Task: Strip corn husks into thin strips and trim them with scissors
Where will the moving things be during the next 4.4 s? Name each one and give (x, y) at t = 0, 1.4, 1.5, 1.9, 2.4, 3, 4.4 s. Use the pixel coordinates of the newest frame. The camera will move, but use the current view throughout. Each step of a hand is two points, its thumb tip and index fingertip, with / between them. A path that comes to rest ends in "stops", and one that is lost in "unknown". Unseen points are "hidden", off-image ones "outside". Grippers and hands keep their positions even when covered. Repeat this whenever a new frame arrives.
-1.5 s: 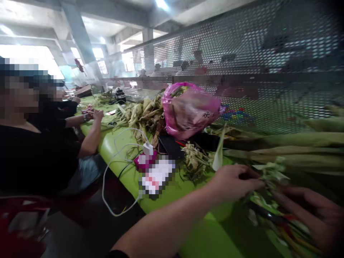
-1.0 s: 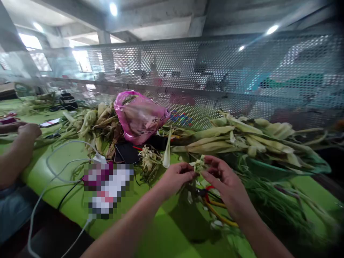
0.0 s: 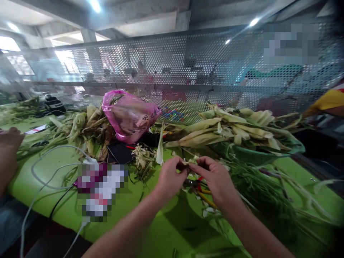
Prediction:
small knotted corn husk piece: (189, 164) (182, 159) (181, 160) (183, 162) (182, 163) (180, 160) hidden
left hand: (190, 169)/(185, 170) (186, 160)/(180, 158) (184, 157)/(179, 158) (182, 158)/(179, 162) (183, 158)/(179, 162) (184, 158)/(178, 162) (152, 144)/(153, 143)
right hand: (190, 163)/(194, 165) (183, 167)/(186, 167) (183, 167)/(188, 171) (184, 170)/(182, 167) (183, 167)/(183, 168) (182, 167)/(183, 165) (168, 152)/(170, 153)

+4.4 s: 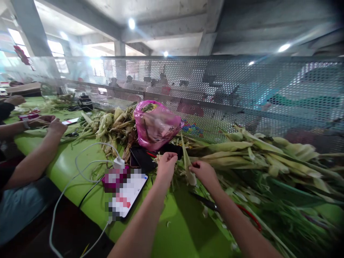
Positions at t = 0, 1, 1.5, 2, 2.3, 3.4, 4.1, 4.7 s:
pale corn husk leaf strips: (188, 163) (222, 176) (219, 168) (264, 180) (224, 182) (217, 185) (210, 174) (180, 160)
left hand: (178, 157)/(179, 156) (212, 176)/(204, 180) (174, 152)/(169, 155) (182, 162)/(178, 159) (220, 189)/(213, 185) (214, 192)/(212, 194) (207, 167)/(199, 171) (188, 159)/(184, 159)
right hand: (190, 168)/(192, 170) (221, 185)/(221, 188) unknown

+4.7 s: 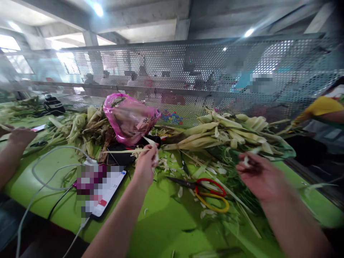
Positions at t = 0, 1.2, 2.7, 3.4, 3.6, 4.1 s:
pale corn husk leaf strips: (153, 149) (192, 162) (158, 153) (165, 157) (161, 154) (147, 147)
left hand: (157, 146)/(155, 147) (186, 166)/(189, 166) (166, 152)/(171, 154) (173, 157)/(178, 160) (169, 154)/(174, 157) (153, 145)/(155, 141)
right hand: (246, 152)/(250, 157) (189, 166)/(193, 169) (210, 166)/(209, 169) (205, 161)/(205, 161) (205, 167)/(203, 168) (195, 160)/(191, 161)

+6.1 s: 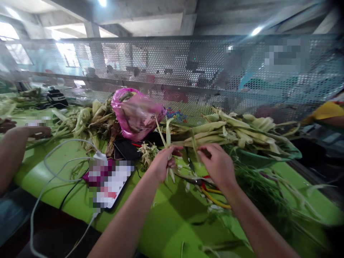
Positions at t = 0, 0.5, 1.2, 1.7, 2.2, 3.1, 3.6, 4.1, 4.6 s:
pale corn husk leaf strips: (168, 145) (164, 145) (181, 153) (183, 150) (172, 150) (171, 150) (174, 150) (175, 153) (176, 154)
left hand: (178, 146)/(182, 149) (173, 145)/(179, 149) (189, 158)/(195, 165) (191, 155)/(196, 152) (175, 144)/(181, 147) (179, 145)/(182, 150) (178, 146)/(185, 150) (176, 147)/(184, 148) (180, 148)/(185, 150)
right hand: (200, 152)/(199, 149) (196, 172)/(195, 174) (198, 160)/(198, 162) (194, 154)/(195, 156) (194, 157)/(192, 160) (186, 170)/(186, 161) (187, 165)/(187, 163) (184, 168)/(183, 164) (184, 167)/(183, 169)

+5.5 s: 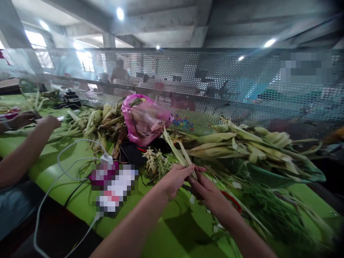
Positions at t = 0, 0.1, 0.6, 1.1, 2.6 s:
pale corn husk leaf strips: (183, 159) (185, 162) (230, 188) (214, 174) (215, 179)
left hand: (197, 165)/(202, 172) (197, 166)/(199, 172) (235, 192)/(237, 184) (217, 175)/(215, 184) (212, 184)/(211, 193)
right hand: (188, 177)/(183, 170) (194, 174)/(190, 174) (226, 191)/(227, 191) (225, 176)/(220, 172) (224, 177)/(226, 176)

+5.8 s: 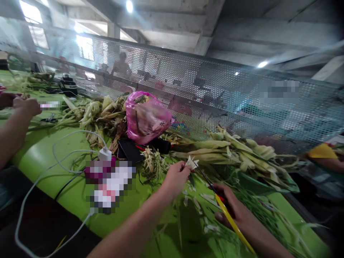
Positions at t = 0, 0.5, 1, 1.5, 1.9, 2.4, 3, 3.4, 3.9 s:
pale corn husk leaf strips: (191, 165) (195, 169) (195, 169) (195, 169) (197, 170) (203, 175) (208, 185) (215, 182) (215, 183)
red and yellow handled scissors: (219, 199) (218, 198) (220, 199) (228, 201) (212, 205) stops
left hand: (190, 166)/(193, 173) (195, 172)/(193, 179) (196, 168)/(193, 177) (197, 169)/(197, 179) (196, 171)/(196, 180) (204, 177)/(200, 188) (210, 185)/(207, 197) (207, 182)/(203, 196) (206, 186)/(197, 198)
right hand: (212, 208)/(210, 187) (211, 202)/(208, 190) (214, 201)/(210, 192) (219, 199)/(215, 193) (216, 197)/(212, 189) (210, 174)/(211, 177) (214, 179)/(212, 181) (231, 175)/(230, 175) (233, 175)/(232, 175)

